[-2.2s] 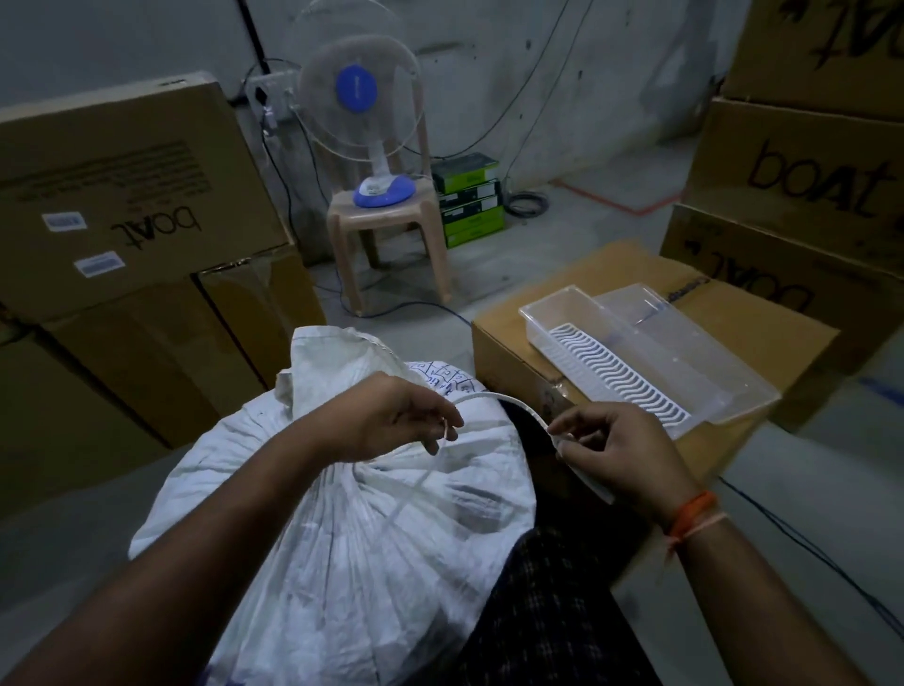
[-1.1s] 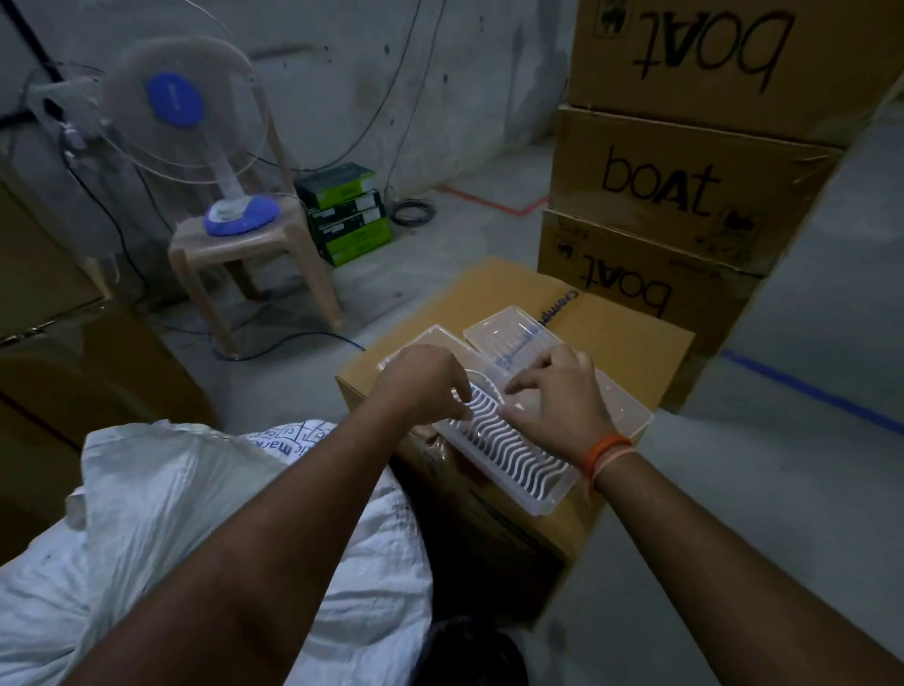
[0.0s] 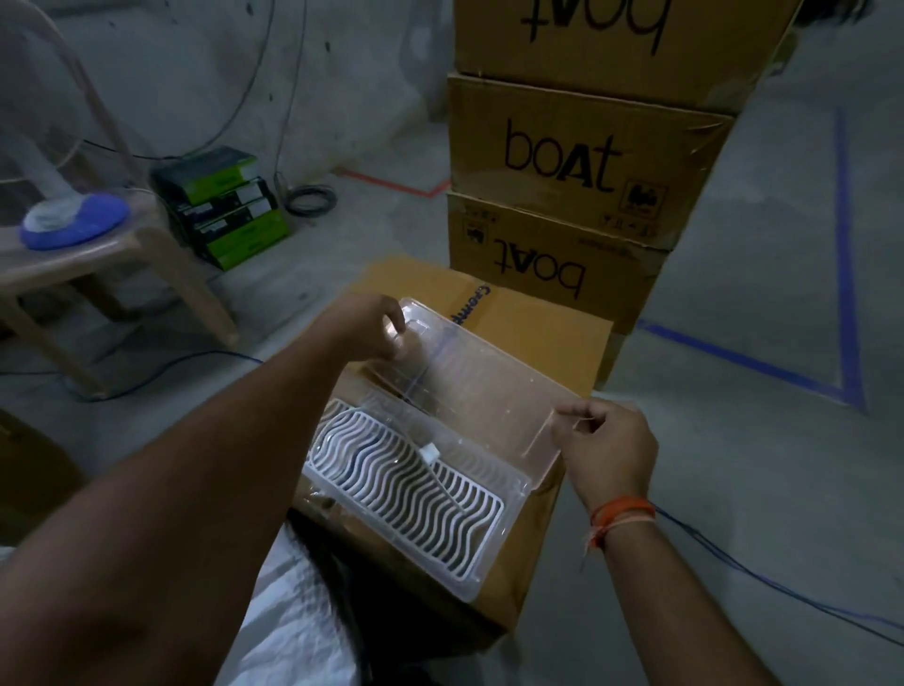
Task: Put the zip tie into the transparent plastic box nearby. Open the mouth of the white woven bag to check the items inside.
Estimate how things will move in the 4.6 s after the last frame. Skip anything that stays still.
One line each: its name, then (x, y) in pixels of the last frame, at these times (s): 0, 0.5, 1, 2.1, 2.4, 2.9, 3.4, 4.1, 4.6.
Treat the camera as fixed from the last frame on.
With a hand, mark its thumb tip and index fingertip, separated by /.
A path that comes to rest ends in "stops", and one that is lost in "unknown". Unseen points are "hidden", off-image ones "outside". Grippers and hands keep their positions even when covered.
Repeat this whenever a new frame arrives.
transparent plastic box with lid: (431, 450) (408, 446) (403, 447) (417, 439) (413, 439) (429, 433) (429, 388) stops
white woven bag: (282, 622) (282, 622) (282, 622) (282, 622) (282, 622) (282, 622) (282, 622) outside outside
left hand: (396, 358)/(398, 333) (318, 308)/(308, 319) (264, 394)/(273, 379) (273, 414)/(287, 394) (291, 383)/(304, 368) (286, 385)/(293, 369) outside outside outside
right hand: (560, 421)/(558, 408) (546, 434)/(542, 415) (471, 550)/(457, 528) (483, 553)/(480, 548) (515, 478)/(514, 470) (523, 465)/(525, 455) outside outside outside

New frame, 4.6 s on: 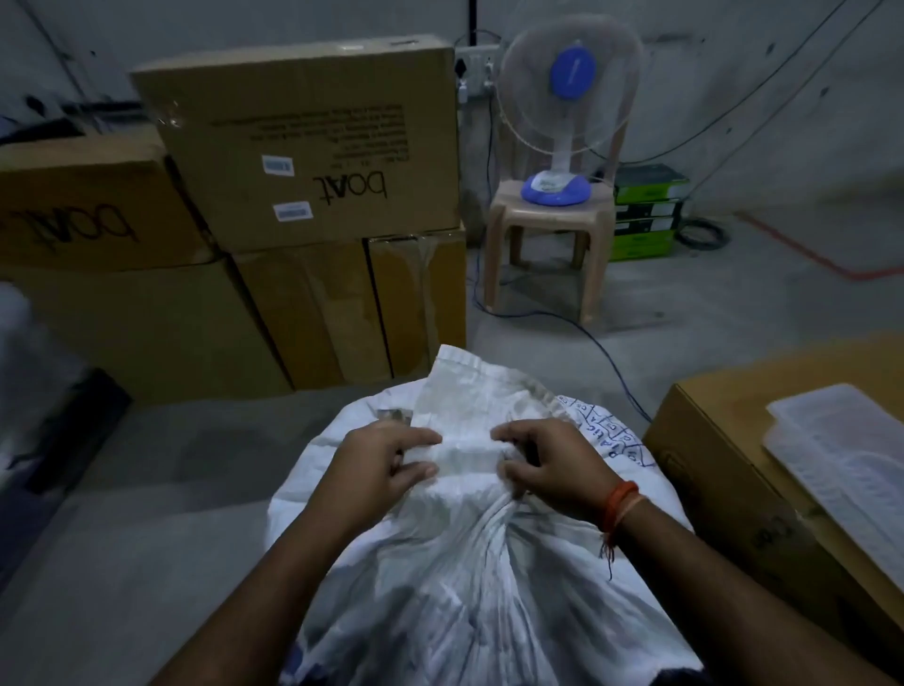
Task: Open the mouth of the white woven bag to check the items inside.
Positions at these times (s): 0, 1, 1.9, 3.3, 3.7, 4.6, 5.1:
white woven bag: (477, 523) (481, 553) (482, 552) (477, 524) (480, 525) (481, 539) (475, 540)
left hand: (436, 465)/(440, 435) outside/(454, 659) (437, 581)/(445, 569) (430, 466)/(430, 447) (401, 512)/(393, 441) (362, 536)/(356, 451) (486, 664)/(514, 574)
right hand: (506, 461)/(495, 433) (545, 651)/(537, 640) (550, 662)/(540, 652) (549, 479)/(542, 465) (569, 470)/(547, 425) (582, 478)/(580, 440) (535, 662)/(536, 594)

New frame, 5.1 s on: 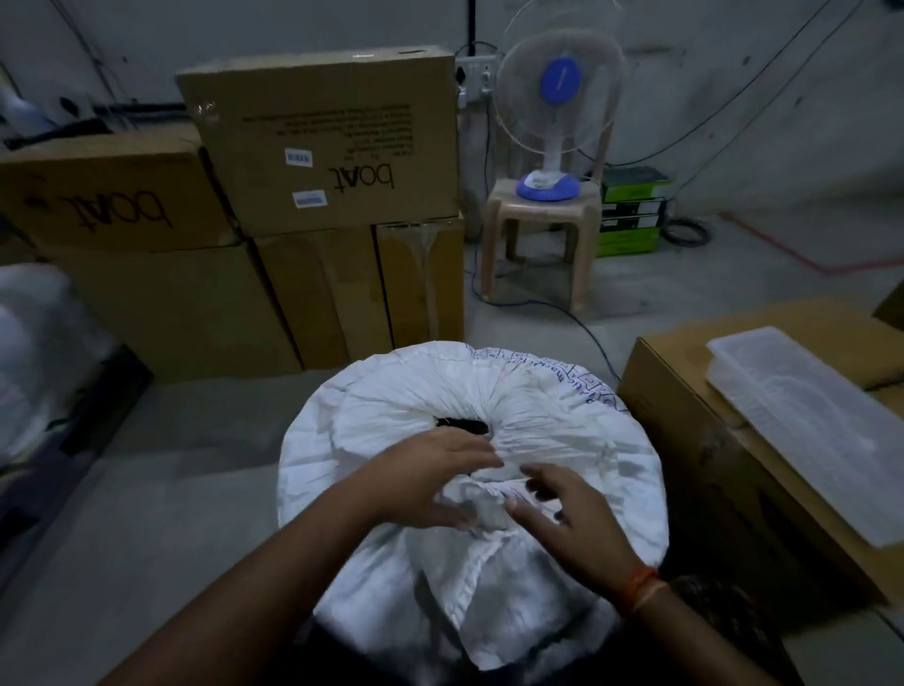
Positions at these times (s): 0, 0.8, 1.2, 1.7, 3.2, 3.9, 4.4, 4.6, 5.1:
white woven bag: (470, 488) (472, 501) (469, 500) (468, 511) (470, 478) (468, 486) (471, 513) stops
left hand: (475, 520)/(498, 461) (403, 509)/(405, 505) (354, 538)/(384, 507) (303, 542)/(321, 516) (321, 429)/(324, 404) (429, 522)/(464, 494) (369, 552)/(395, 555) (404, 541)/(419, 523) (423, 654)/(438, 582)
right hand: (510, 503)/(514, 472) (491, 535)/(486, 504) (499, 535)/(475, 496) (468, 586)/(468, 565) (565, 399)/(559, 377) (508, 482)/(488, 476) (587, 537)/(567, 539) (560, 534)/(525, 506) (489, 649)/(477, 596)

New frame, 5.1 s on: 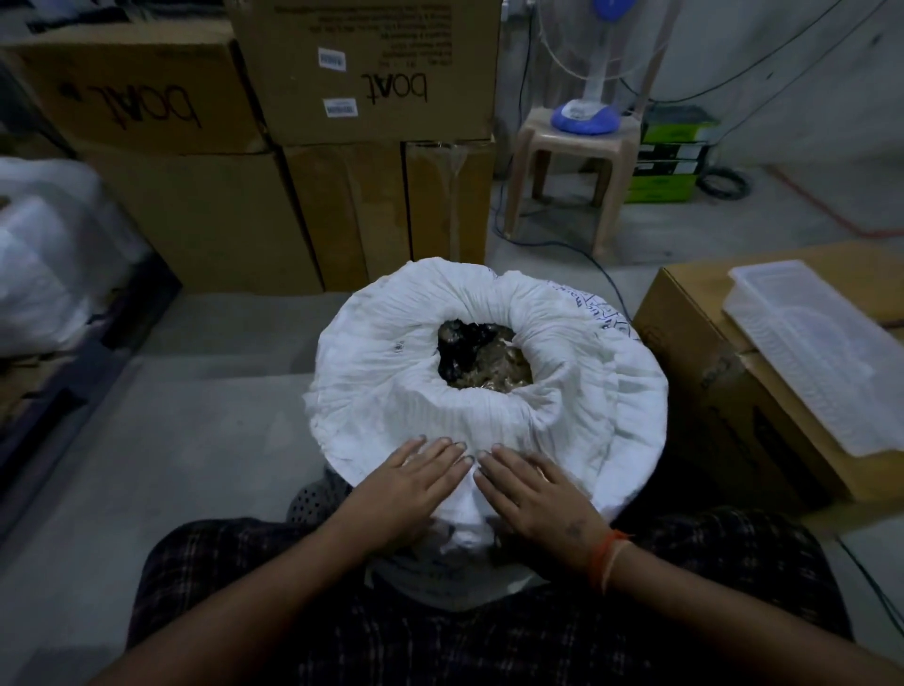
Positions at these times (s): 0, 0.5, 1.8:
white woven bag: (484, 403) (481, 420) (487, 382)
left hand: (436, 513)/(452, 459) (392, 551)/(412, 540) (409, 296)/(410, 292)
right hand: (494, 509)/(487, 469) (489, 557)/(478, 545) (550, 297)/(543, 294)

